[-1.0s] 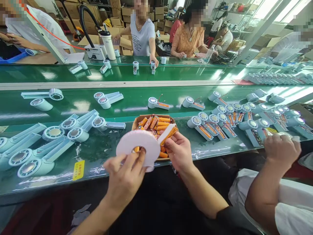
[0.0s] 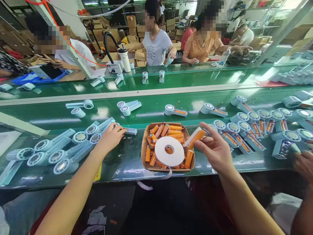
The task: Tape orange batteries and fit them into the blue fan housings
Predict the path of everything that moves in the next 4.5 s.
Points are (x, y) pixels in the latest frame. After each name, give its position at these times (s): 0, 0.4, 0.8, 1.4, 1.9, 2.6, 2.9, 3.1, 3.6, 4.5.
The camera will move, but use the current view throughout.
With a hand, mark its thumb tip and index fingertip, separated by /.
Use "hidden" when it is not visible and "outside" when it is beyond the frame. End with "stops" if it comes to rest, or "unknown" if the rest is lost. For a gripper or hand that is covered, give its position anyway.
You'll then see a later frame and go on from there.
white tape roll: (169, 151) (169, 151) (169, 151) (169, 151) (169, 151) (169, 151) (170, 151) (160, 147) (117, 150) (153, 156)
orange battery: (195, 138) (213, 138) (170, 106) (160, 111) (167, 115) (168, 113) stops
blue fan housing: (126, 131) (127, 122) (156, 114) (158, 113) (161, 113) (165, 111) (190, 107) stops
left hand: (121, 134)/(124, 131) (122, 128)/(123, 124) (151, 113)/(154, 115) (157, 109)/(157, 110) (160, 109)/(160, 109) (162, 107)/(164, 106) (165, 169)/(170, 152) (159, 164)/(161, 151) (125, 162)/(121, 156) (145, 165)/(152, 161)
right hand: (194, 142)/(197, 125) (212, 142)/(217, 127) (168, 107)/(167, 99) (161, 115)/(158, 112) (165, 112)/(164, 113) (165, 109)/(165, 108) (196, 145)/(203, 156) (191, 156)/(186, 154) (173, 150)/(173, 145) (183, 151)/(186, 140)

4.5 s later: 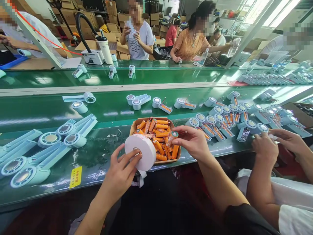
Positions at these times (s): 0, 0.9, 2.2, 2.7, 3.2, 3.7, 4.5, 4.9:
white tape roll: (140, 151) (156, 156) (162, 162) (147, 143) stops
orange battery: (171, 136) (174, 134) (225, 112) (212, 138) (171, 88) (137, 103) (142, 108) (145, 109)
blue fan housing: (141, 101) (141, 101) (141, 101) (157, 98) (135, 109) (138, 110) (143, 110) (146, 111)
left hand: (133, 162)/(140, 156) (163, 167)/(161, 157) (172, 172)/(166, 161) (159, 107)/(155, 101) (126, 111)/(130, 112) (135, 106)/(135, 107) (140, 104)/(140, 105) (143, 104)/(143, 105)
right hand: (170, 143)/(172, 132) (173, 140)/(180, 125) (221, 122)/(220, 119) (205, 144)/(204, 136) (172, 111)/(174, 101) (142, 109)/(139, 107) (146, 109)/(143, 107) (146, 111)/(147, 110)

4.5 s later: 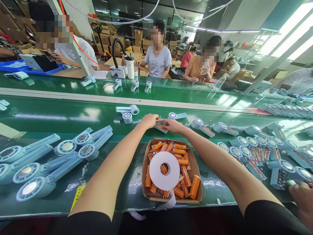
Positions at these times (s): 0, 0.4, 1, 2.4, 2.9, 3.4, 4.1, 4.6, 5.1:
white tape roll: (164, 170) (164, 170) (164, 167) (160, 179) (159, 179) (178, 191) (161, 171) stops
orange battery: (161, 127) (162, 128) (186, 130) stops
orange battery: hidden hidden hidden (194, 177) (181, 175) (260, 142) (202, 171) (219, 170) (148, 124)
blue fan housing: (158, 127) (161, 128) (180, 126) stops
blue fan housing: (176, 116) (176, 116) (176, 116) (176, 116) (176, 116) (176, 116) (199, 116) (146, 125) (137, 129)
left hand: (157, 121)/(156, 121) (159, 121)/(158, 122) (156, 188)/(164, 173) (147, 189)/(160, 185) (145, 186)/(162, 184) (179, 202)/(175, 186) (198, 123)/(197, 118) (139, 129)/(141, 128) (133, 127)/(132, 128)
right hand: (162, 126)/(159, 124) (162, 129)/(162, 127) (209, 198)/(202, 196) (198, 182)/(202, 162) (185, 193)/(179, 165) (246, 152)/(263, 143) (204, 174)/(209, 167) (216, 173)/(223, 166) (146, 129)/(145, 120)

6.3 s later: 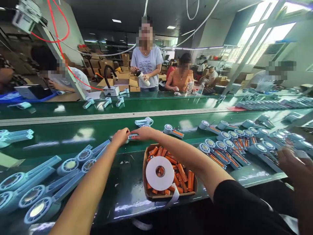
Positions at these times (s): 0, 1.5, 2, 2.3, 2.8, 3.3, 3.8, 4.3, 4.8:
white tape roll: (160, 172) (138, 168) (151, 174) (149, 173) (158, 172) (141, 178) (146, 173) (146, 182) (119, 182)
orange battery: hidden hidden (175, 152) (177, 153) (172, 153) (169, 159) (168, 166) (186, 147) (197, 151)
left hand: (133, 133)/(127, 133) (145, 184)/(143, 171) (158, 192)/(154, 177) (153, 191)/(150, 177) (169, 193)/(159, 175) (147, 195)/(145, 183) (148, 188)/(152, 178) (156, 186)/(149, 182) (145, 128)/(140, 124)

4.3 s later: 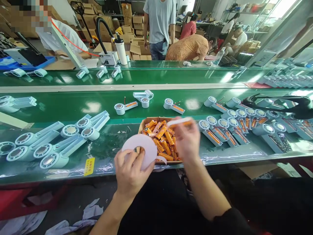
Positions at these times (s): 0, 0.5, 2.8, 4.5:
white tape roll: (139, 151) (116, 149) stops
orange battery: (181, 123) (193, 128) (162, 100) (162, 100)
blue fan housing: (145, 95) (145, 94) (157, 99) (157, 99)
yellow card: (89, 166) hidden hidden (76, 196)
left hand: (146, 155)/(138, 151) (142, 103)/(138, 98) (119, 125)/(121, 127) (68, 205)/(73, 205)
right hand: (179, 126)/(186, 122) (191, 129)/(196, 123) (173, 104)/(173, 109) unknown

